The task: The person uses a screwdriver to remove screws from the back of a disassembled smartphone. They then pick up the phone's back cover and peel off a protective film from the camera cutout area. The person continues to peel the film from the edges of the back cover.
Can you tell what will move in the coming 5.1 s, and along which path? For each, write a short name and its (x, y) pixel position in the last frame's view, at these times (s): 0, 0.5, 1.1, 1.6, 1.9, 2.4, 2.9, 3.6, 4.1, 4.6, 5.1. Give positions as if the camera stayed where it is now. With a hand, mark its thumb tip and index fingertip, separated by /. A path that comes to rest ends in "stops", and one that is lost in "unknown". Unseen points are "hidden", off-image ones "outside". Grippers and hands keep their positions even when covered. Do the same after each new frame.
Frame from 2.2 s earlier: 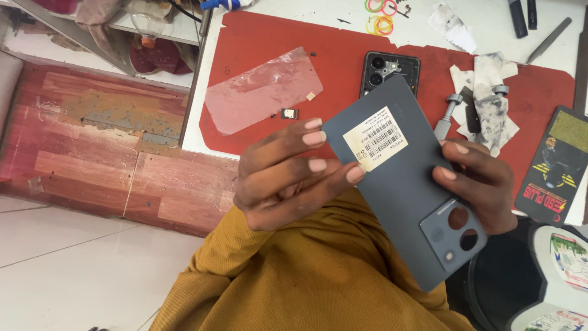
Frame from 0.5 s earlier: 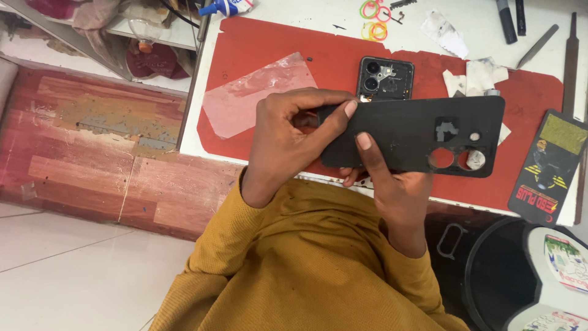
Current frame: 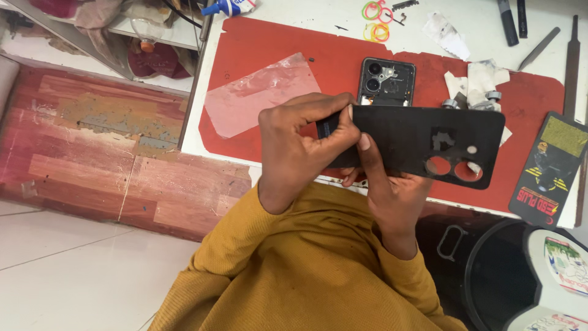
left hand: (347, 113)/(348, 96) (349, 114)/(350, 97) (345, 114)/(348, 99) (347, 111)/(348, 94) (353, 107)/(355, 90) (347, 112)/(354, 94) (356, 116)/(353, 93) (357, 107)/(361, 94) (350, 114)/(353, 99) (351, 104)/(352, 96) (350, 113)/(350, 91)

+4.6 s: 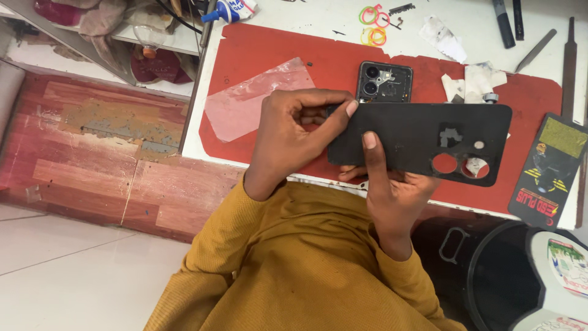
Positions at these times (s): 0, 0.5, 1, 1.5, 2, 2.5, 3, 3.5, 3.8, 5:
dark phone back cover: (417, 140) (416, 142) (428, 140) (413, 144) (409, 149) (415, 145) (408, 147) (418, 145) (409, 146) (406, 153)
left hand: (350, 107)/(351, 99) (349, 115)/(349, 94) (353, 100)/(360, 90) (345, 106)/(345, 94) (346, 113)/(349, 103) (344, 111)/(346, 96) (343, 113)/(344, 95) (341, 100)/(354, 98) (339, 111)/(341, 102) (339, 117)/(345, 102)

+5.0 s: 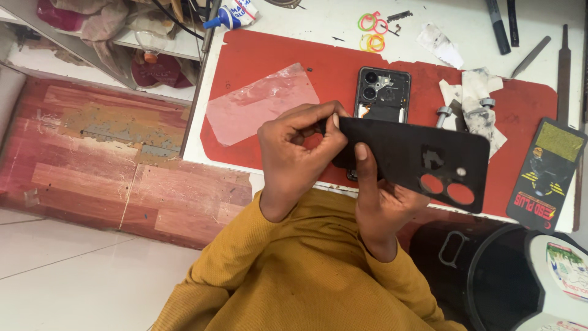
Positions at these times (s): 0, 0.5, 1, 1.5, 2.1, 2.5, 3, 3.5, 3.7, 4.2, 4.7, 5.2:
dark phone back cover: (404, 158) (426, 151) (412, 156) (426, 153) (411, 154) (405, 154) (417, 152) (415, 156) (417, 155) (413, 156) (412, 159) (424, 156)
left hand: (337, 123)/(343, 108) (350, 115)/(351, 103) (347, 123)/(345, 106) (344, 112)/(358, 105) (338, 123)/(336, 108) (340, 124)/(335, 108) (346, 113)/(348, 104) (342, 121)/(347, 110) (342, 121)/(347, 111) (343, 117)/(345, 108) (345, 122)/(347, 107) (342, 118)/(354, 110)
right hand: (361, 148)/(369, 142) (376, 143)/(380, 136) (372, 146)/(379, 141) (379, 143)/(381, 139) (368, 144)/(373, 141) (369, 144)/(372, 142) (373, 144)/(377, 144) (373, 145)/(376, 144) (373, 144)/(378, 141) (371, 146)/(375, 144) (374, 146)/(379, 141) (378, 143)/(382, 139)

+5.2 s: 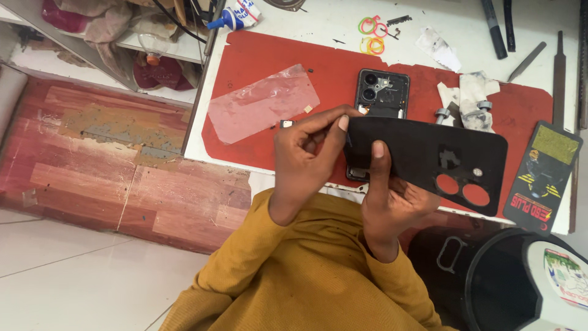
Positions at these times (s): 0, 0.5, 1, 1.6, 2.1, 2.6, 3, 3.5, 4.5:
dark phone back cover: (424, 159) (413, 159) (414, 158) (425, 155) (412, 154) (430, 157) (422, 157) (410, 161) (457, 137)
left hand: (344, 121)/(355, 113) (345, 130)/(347, 114) (342, 127)/(346, 112) (344, 133)/(344, 114) (341, 132)/(337, 110) (346, 123)/(356, 113) (340, 127)/(342, 115) (339, 131)/(339, 115) (439, 222)/(469, 222)
right hand: (379, 146)/(383, 142) (375, 147)/(382, 142) (377, 147)/(380, 144) (379, 147)/(381, 144) (374, 148)/(378, 146) (384, 148)/(388, 142) (378, 147)/(383, 142) (375, 150)/(383, 146) (413, 137)/(409, 142)

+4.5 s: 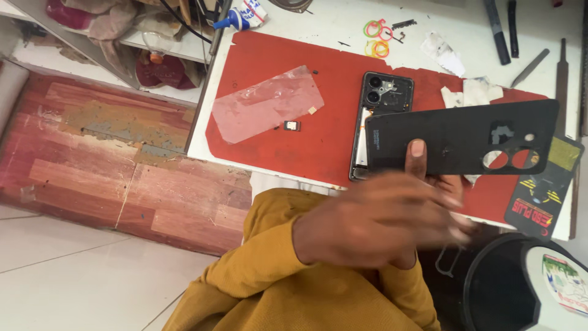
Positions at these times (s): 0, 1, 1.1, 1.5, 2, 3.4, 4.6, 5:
dark phone back cover: (459, 140) (341, 156) (337, 159) (334, 166) (335, 173) (319, 186) (314, 183) (311, 188)
left hand: (442, 224)/(473, 225) (338, 123)/(345, 119) (346, 126)/(350, 122) (350, 131)/(370, 116) (349, 133)/(378, 118) (339, 133)/(373, 128) (333, 134)/(365, 137) (338, 140)/(368, 137)
right hand: (416, 139)/(411, 144) (424, 151)/(411, 129) (399, 138)/(389, 125) (379, 130)/(375, 125) (377, 130)/(377, 121) (372, 140)/(369, 131) (376, 151)/(369, 147) (367, 159)/(364, 144)

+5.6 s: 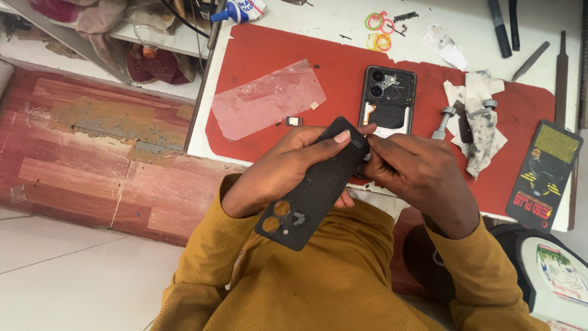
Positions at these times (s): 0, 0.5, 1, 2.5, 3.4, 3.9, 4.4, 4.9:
dark phone back cover: (313, 182) (314, 182) (312, 185) (307, 154) (292, 130) (300, 128) (289, 124) (294, 120)
left hand: (342, 135)/(371, 133) (341, 135)/(373, 130) (345, 138)/(368, 151) (359, 138)/(361, 140) (346, 126)/(350, 127) (348, 127)/(354, 118) (343, 126)/(349, 123) (344, 122)/(344, 140)
right hand: (369, 153)/(370, 140) (375, 157)/(374, 143) (372, 156)/(375, 149) (363, 153)/(361, 149) (357, 155)/(356, 144) (365, 151)/(362, 141) (355, 156)/(352, 143) (358, 154)/(355, 140)

